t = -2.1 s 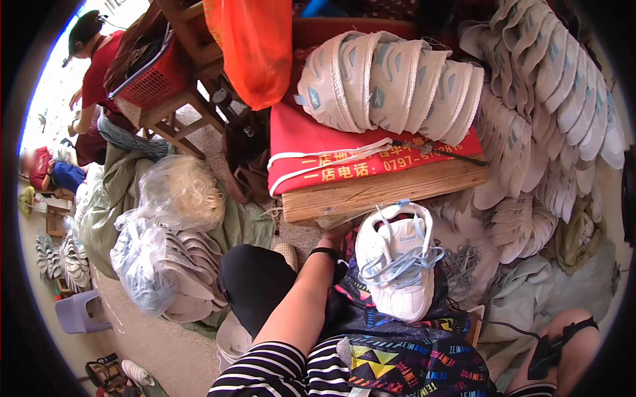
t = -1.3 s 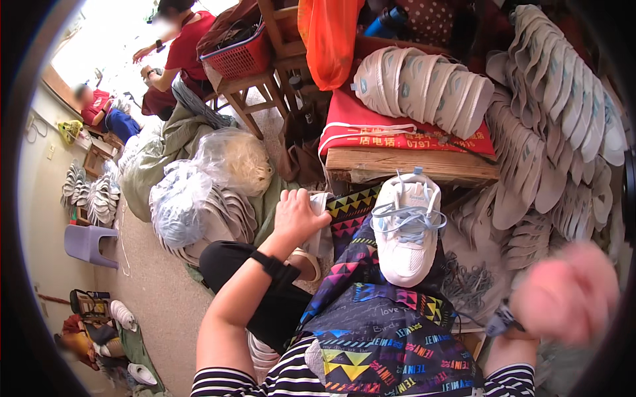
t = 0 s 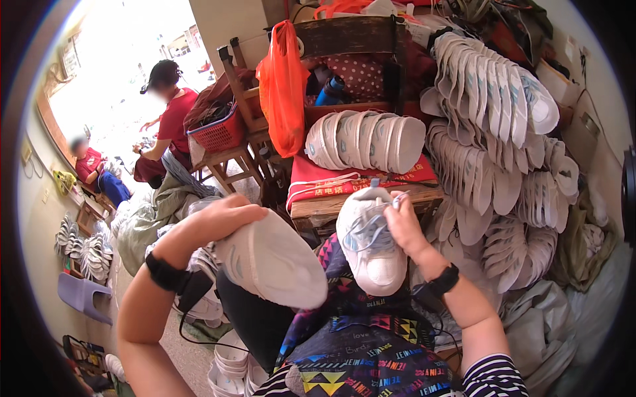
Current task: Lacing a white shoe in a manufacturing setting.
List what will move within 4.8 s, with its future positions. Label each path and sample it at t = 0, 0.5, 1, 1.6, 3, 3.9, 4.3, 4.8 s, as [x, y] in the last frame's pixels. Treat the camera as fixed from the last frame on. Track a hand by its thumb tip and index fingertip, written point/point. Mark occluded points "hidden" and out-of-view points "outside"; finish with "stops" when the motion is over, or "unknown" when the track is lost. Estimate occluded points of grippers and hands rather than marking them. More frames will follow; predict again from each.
white shoe upper with tied blue laces: [372, 240] [358, 236] [358, 236] [371, 286] hidden hidden hidden hidden
white shoe upper with blue trim: [268, 258] [307, 261] [359, 206] [376, 231] [365, 253] [370, 251] [366, 235] [366, 235]
light blue shoelace: hidden hidden hidden hidden hidden [439, 300] [403, 270] [408, 275]
left hand: [257, 209]/[246, 211] [304, 214]/[303, 235] [294, 180]/[312, 187] [374, 230]/[346, 193] [357, 247]/[335, 218] [353, 255]/[338, 216] [400, 284]/[410, 270] [378, 288]/[388, 272]
right hand: [387, 208]/[391, 193] [347, 294]/[342, 264] [390, 203]/[377, 198] [412, 213]/[405, 219] [413, 230]/[411, 228] [436, 290]/[436, 290] [420, 266]/[414, 257] [419, 277]/[416, 272]

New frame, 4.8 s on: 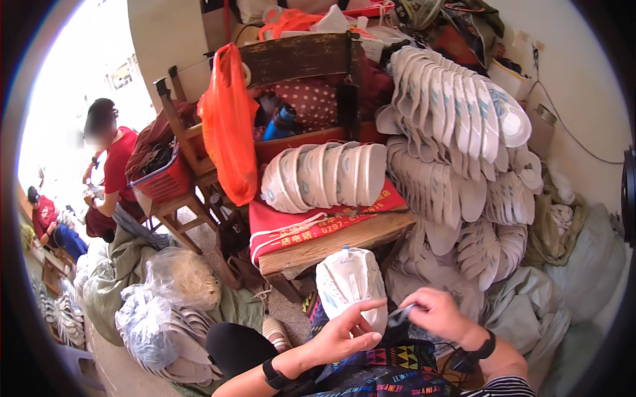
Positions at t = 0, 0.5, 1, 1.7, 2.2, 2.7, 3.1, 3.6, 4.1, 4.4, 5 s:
light blue shoelace: [399, 312] [383, 310] [383, 306] [360, 304] [365, 301] [372, 297] [362, 294] [348, 302] [361, 299] stops
left hand: [375, 334]/[380, 314] [366, 320]/[371, 322] [353, 325]/[358, 329] [355, 318]/[352, 308] [357, 319]/[349, 299] [351, 314]/[344, 295] [342, 302]/[342, 287] [121, 334]/[122, 331] [124, 355]/[123, 348] [148, 304]/[147, 296] [328, 297]/[329, 301]
right hand: [412, 310]/[407, 306] [402, 307]/[396, 296] [413, 290]/[403, 276] [370, 305]/[370, 300] [367, 298]/[372, 293] [365, 298]/[369, 292] [358, 298]/[361, 291] [426, 296]/[427, 294] [513, 287]/[515, 289] [486, 300]/[482, 298] [373, 292]/[375, 296]

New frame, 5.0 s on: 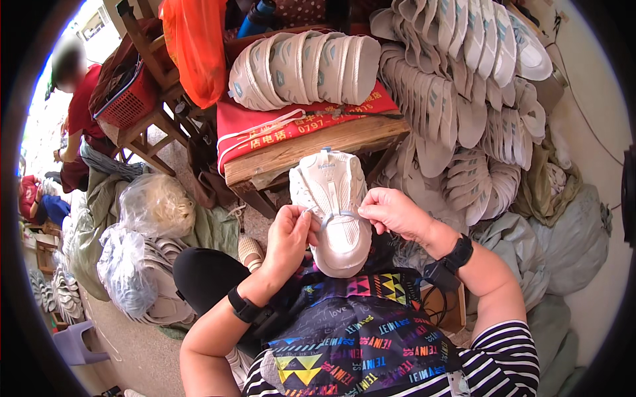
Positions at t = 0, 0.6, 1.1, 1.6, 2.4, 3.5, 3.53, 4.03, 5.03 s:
light blue shoelace: [340, 214] [336, 216] [330, 218] [333, 218] [318, 218] [320, 213] [321, 213] [341, 218] [350, 205]
left hand: [307, 211]/[308, 216] [315, 221]/[314, 227] [319, 223]/[313, 230] [315, 228]/[311, 228] [309, 230]/[308, 214] [309, 221]/[310, 211] [309, 221]/[310, 212] [319, 213]/[311, 211] [343, 211]/[345, 200]
right hand: [359, 208]/[362, 213] [357, 213]/[364, 211] [356, 218]/[356, 213] [351, 218]/[353, 208] [322, 210]/[323, 207] [322, 205]/[324, 203] [323, 206]/[325, 204] [331, 177]/[333, 168] [359, 222]/[356, 200]

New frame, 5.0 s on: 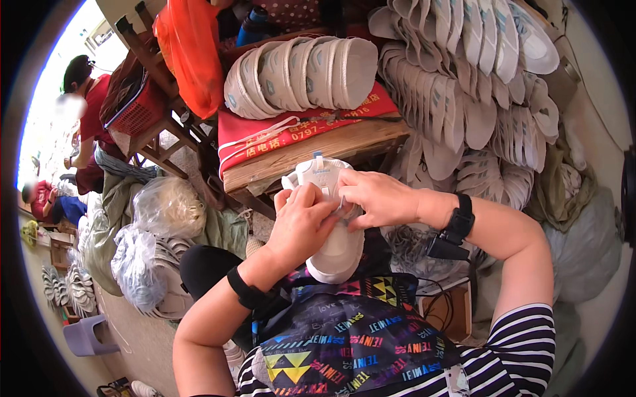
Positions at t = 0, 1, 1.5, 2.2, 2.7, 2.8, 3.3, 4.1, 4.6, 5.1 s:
white shoe upper with blue trim: [333, 218] [333, 222] [328, 222] [326, 223] [323, 220] [322, 219] [305, 222] [321, 221] stops
light blue shoelace: [343, 212] [340, 214] [323, 223] [314, 216] [313, 213] [281, 191] [335, 168] [314, 201] [317, 212] [315, 206]
left hand: [336, 219]/[338, 208] [333, 213]/[328, 211] [323, 188]/[322, 187] [308, 180]/[310, 169] [287, 186]/[294, 175] [283, 179]/[293, 169] [326, 223]/[338, 243] [287, 212]/[284, 211] [304, 232]/[301, 227] [273, 188]/[288, 219]
right hand: [352, 230]/[349, 207] [348, 226]/[351, 212] [349, 221]/[355, 211] [312, 200]/[306, 201] [300, 162]/[292, 170] [287, 72]/[270, 79] outside [341, 220]/[345, 212] [352, 222]/[354, 221] [381, 206]/[380, 207]

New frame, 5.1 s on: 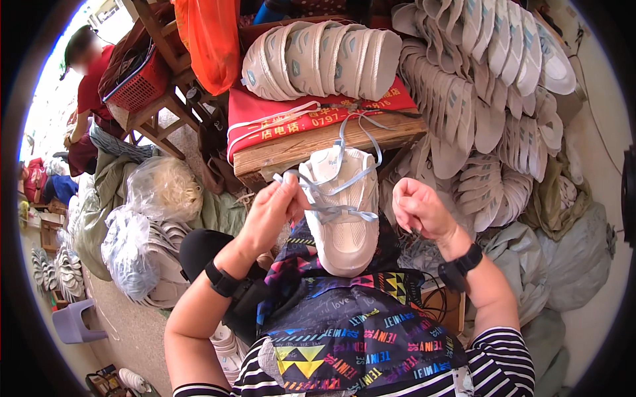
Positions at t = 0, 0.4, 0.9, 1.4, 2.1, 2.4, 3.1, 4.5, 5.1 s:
light blue shoelace: [334, 197] [340, 171] [324, 169] [339, 206] [324, 206] [334, 208] [337, 211] [340, 213] [344, 214]
left hand: [290, 174]/[303, 209] [303, 67]/[313, 121] [280, 99]/[315, 114] [163, 186]/[169, 181] [42, 180]/[47, 151] [98, 179]/[105, 168] [125, 202]/[124, 197] [320, 213]/[315, 219] [317, 217]/[320, 205]
right hand: [400, 201]/[398, 201] [359, 256]/[350, 244] [325, 214]/[318, 183] [469, 123]/[463, 118] [343, 219]/[350, 205] [380, 158]/[371, 162] [573, 145]/[572, 140] [367, 207]/[367, 201] [376, 209]/[362, 194]

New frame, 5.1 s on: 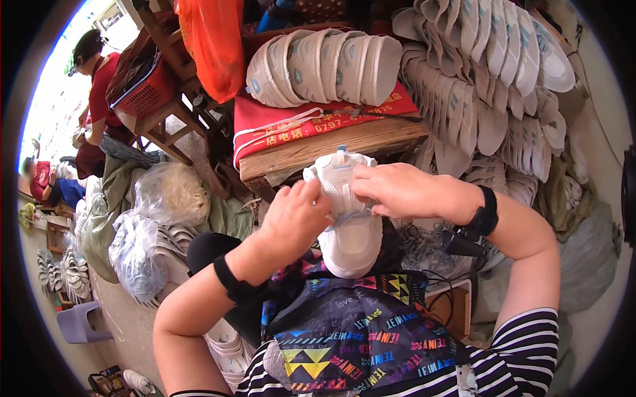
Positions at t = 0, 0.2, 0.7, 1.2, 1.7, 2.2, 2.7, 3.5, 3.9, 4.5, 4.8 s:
light blue shoelace: [348, 216] [346, 215] [346, 215] [347, 209] [336, 213] [373, 122] [339, 184] [319, 167] [308, 181] [345, 204] [345, 205]
left hand: [322, 219]/[325, 208] [318, 221]/[328, 203] [332, 216]/[324, 208] [339, 188]/[336, 195] [332, 136]/[334, 138] [357, 142]/[369, 165] [326, 101]/[347, 134] [253, 66]/[291, 64] [184, 110]/[202, 98] [157, 185]/[162, 178] [113, 194]/[115, 187]
right hand: [380, 212]/[366, 197] [374, 209]/[365, 195] [363, 207]/[366, 197] [348, 197]/[355, 199] [348, 153]/[343, 169] [454, 11]/outside [374, 211]/[373, 203] [336, 206]/[337, 205] [359, 163]/[354, 182] [496, 126]/[496, 132] [566, 135]/[564, 129]

